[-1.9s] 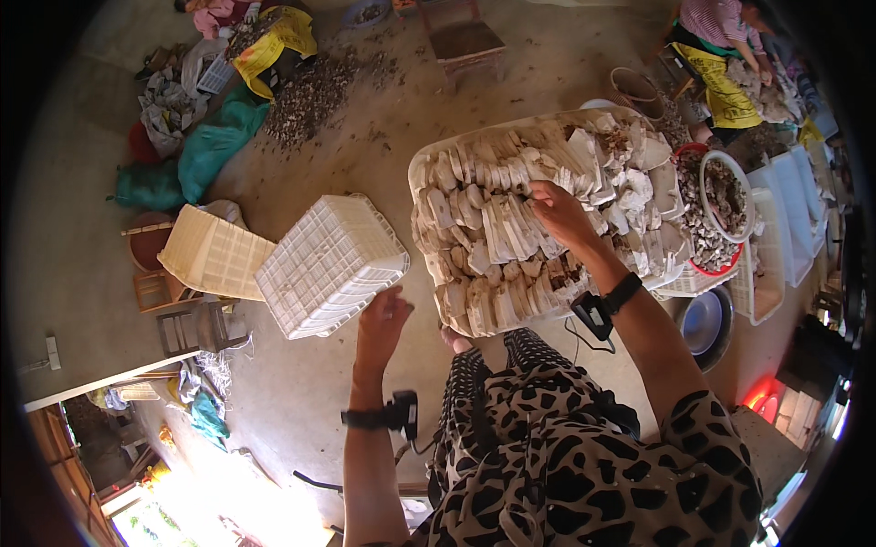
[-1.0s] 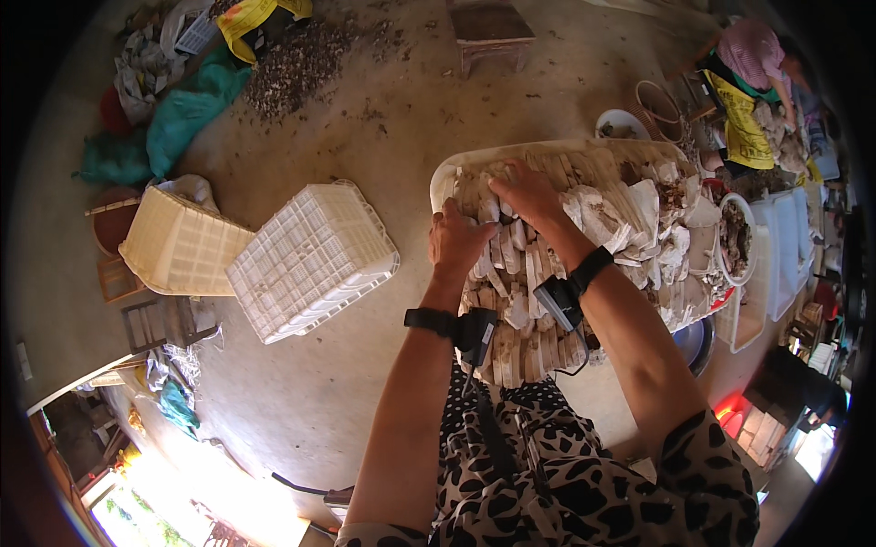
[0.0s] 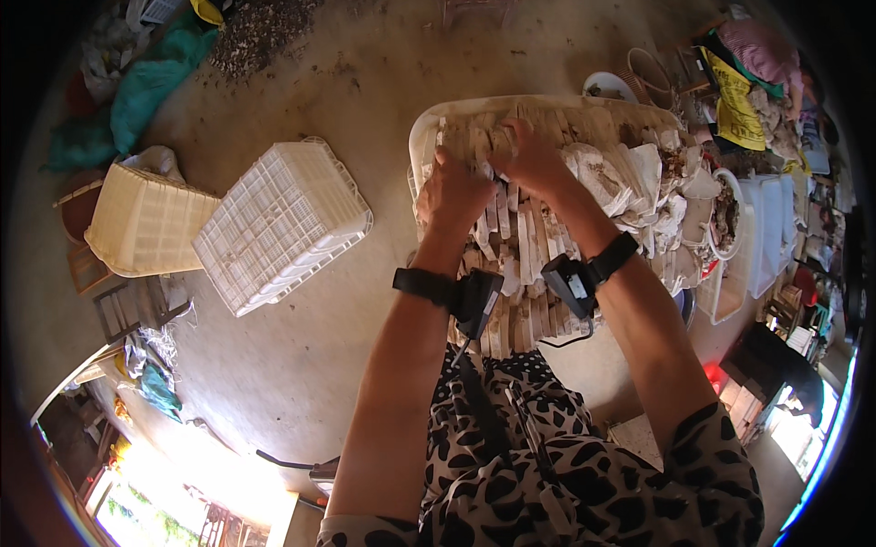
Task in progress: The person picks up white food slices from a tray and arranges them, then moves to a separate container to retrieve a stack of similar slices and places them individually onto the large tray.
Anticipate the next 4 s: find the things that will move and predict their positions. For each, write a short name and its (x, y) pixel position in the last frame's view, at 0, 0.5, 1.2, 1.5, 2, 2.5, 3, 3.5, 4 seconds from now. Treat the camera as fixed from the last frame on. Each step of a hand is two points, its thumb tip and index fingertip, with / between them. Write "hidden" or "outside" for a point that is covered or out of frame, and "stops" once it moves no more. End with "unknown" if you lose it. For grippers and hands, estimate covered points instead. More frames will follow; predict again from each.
stack of white slices: (479, 145) (480, 145) (481, 147) (481, 147) (477, 141) (459, 137) (340, 307) (388, 486) (448, 488)
left hand: (485, 188)/(446, 159) (490, 185)/(441, 160) (500, 173)/(443, 160) (492, 179)/(447, 163) (495, 171)/(438, 151) (485, 173)/(409, 158) (360, 354)/(312, 371) (397, 500)/(397, 505) (451, 498)/(457, 499)
right hand: (491, 157)/(506, 121) (489, 159)/(503, 130) (491, 161)/(505, 123) (489, 160)/(505, 123) (484, 153)/(502, 112) (469, 164)/(486, 107) (347, 367)/(309, 333) (396, 504)/(371, 508) (448, 504)/(432, 509)

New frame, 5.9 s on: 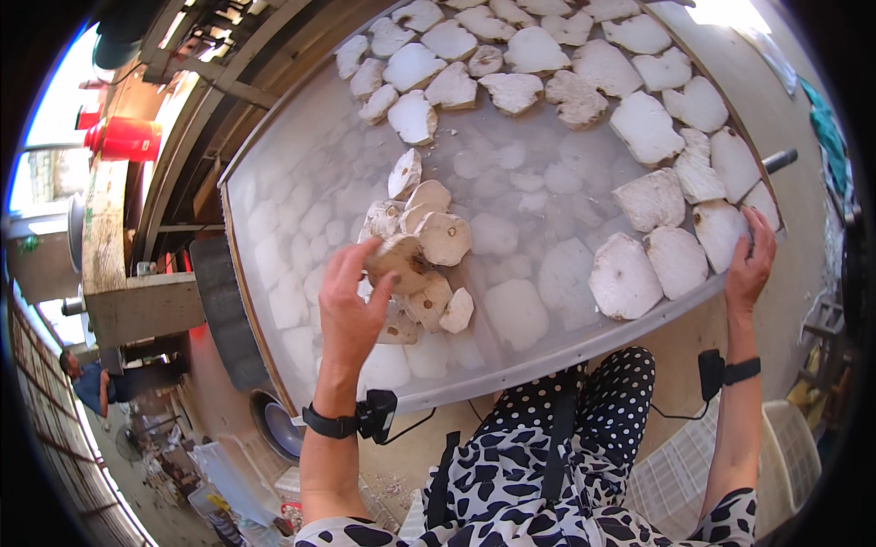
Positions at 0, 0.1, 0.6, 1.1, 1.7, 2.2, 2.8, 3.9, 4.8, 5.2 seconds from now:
oval beige slice with a hole: hidden hidden hidden hidden hidden (419, 276) (599, 141) (608, 149) stops
small round white slice: hidden hidden hidden hidden hidden hidden hidden (455, 193) (547, 131) (539, 122)
left hand: (388, 276)/(375, 241) (415, 297)/(403, 261) (400, 249)/(368, 205) (359, 210)/(341, 190) (424, 288)/(405, 269) (396, 257)/(379, 237) (584, 136)/(568, 120) (445, 187)/(440, 175) (540, 147)/(522, 120) (538, 145)/(515, 113)
right hand: (747, 236)/(746, 210) (750, 233)/(748, 208) (752, 217)/(747, 201) (750, 214)/(744, 201) (751, 212)/(743, 200) (747, 217)/(741, 204) (741, 225)/(736, 213) (745, 232)/(739, 216) stops

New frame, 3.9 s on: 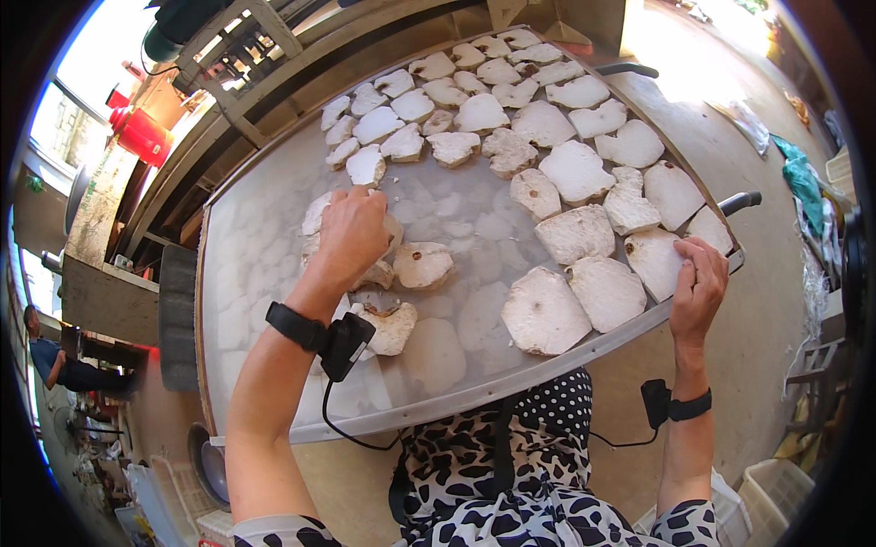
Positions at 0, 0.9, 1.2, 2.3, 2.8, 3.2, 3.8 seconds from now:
small round white slice: (387, 232) (483, 184) (475, 174) stops
small oval white slice: hidden hidden hidden (406, 179) (416, 172) (422, 168) (413, 169)
left hand: (380, 226)/(378, 216) (475, 199)/(461, 175) (472, 195)/(454, 167) (392, 190)/(400, 173) (418, 182)/(401, 169) (422, 180)/(409, 167) (373, 236)/(369, 211)

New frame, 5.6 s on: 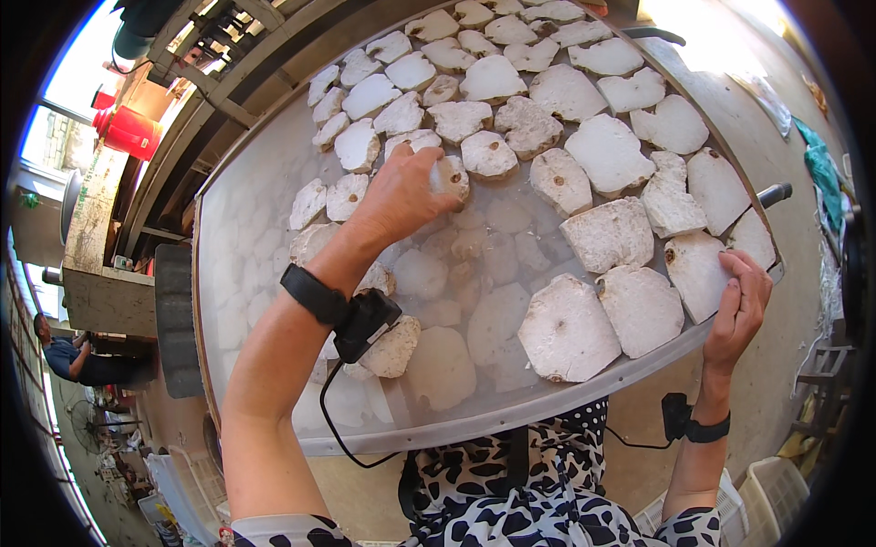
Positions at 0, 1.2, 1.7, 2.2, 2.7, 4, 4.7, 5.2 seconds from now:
notched white slice: (376, 280) (376, 280) (376, 280) (374, 279) (446, 179) stops
thick white slice with a hole: (449, 181) (516, 199) stops
angular white slice with a hole: (348, 196) (348, 196) (381, 208) stops
small oblong white slice: (308, 204) (308, 204) (308, 204) (308, 204) (308, 204) hidden (310, 180) (319, 160)
left hand: (454, 200)/(438, 156) (460, 207)/(453, 170) (383, 223)/(368, 187) (364, 276)/(358, 256) (431, 175)/(422, 170) (362, 164)/(348, 154) (327, 197)/(310, 200) (340, 173)/(328, 188)

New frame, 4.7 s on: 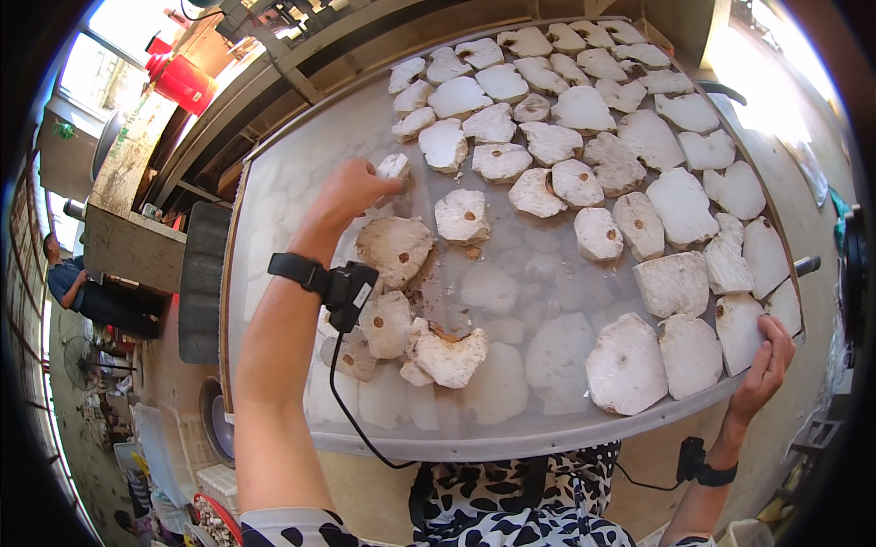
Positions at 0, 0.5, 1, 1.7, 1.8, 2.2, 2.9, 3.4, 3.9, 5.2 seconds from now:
angular white slice with a hole: (463, 216) (463, 216) (463, 216) (463, 216) (463, 216) (463, 216) (463, 216) (468, 217) (471, 189) (470, 189)
small oblong white slice: (391, 168) (407, 150) (409, 147) (410, 148) (397, 147) (403, 159) stops
left hand: (401, 189)/(380, 188) (421, 168)/(403, 180) (424, 172)/(403, 153) (415, 169)/(402, 147) (399, 166)/(391, 158) (390, 168)/(388, 170) (400, 191)/(377, 165) (458, 240)/(455, 202) (471, 208)/(451, 182) (419, 255)/(404, 212)

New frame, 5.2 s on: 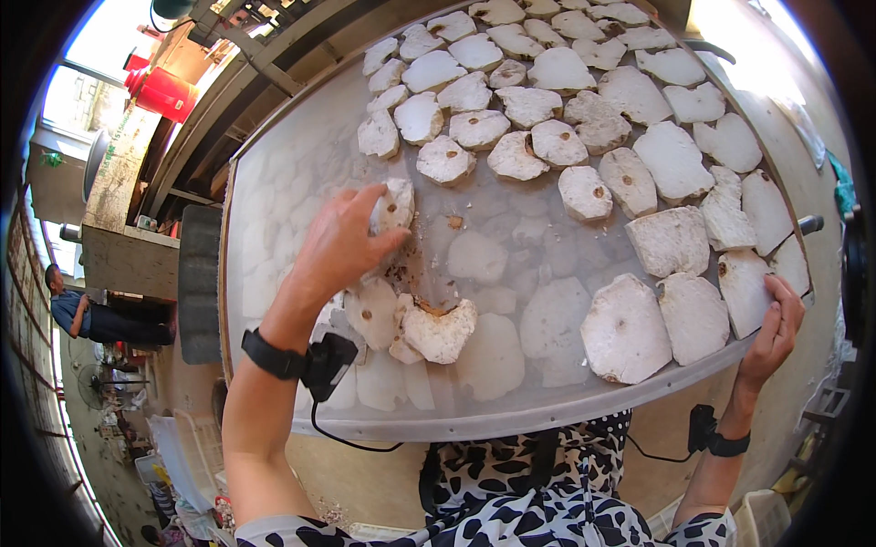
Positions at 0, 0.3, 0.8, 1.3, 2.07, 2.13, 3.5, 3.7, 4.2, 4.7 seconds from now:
rough oblong slice with a hole: (393, 208) (391, 179) stops
broad beige slice with a hole: hidden (373, 258) (373, 258) (373, 258) (373, 258) (373, 258) (568, 252) (585, 251) (588, 256) (595, 252)
left hand: (397, 233)/(379, 191) (400, 206)/(377, 177) (395, 202)/(367, 172) (372, 150)/(354, 130) (358, 185)/(343, 169) (360, 217)/(348, 207) (552, 239)/(556, 210) (567, 234)/(572, 209) (557, 290)/(576, 230) (546, 291)/(563, 226)

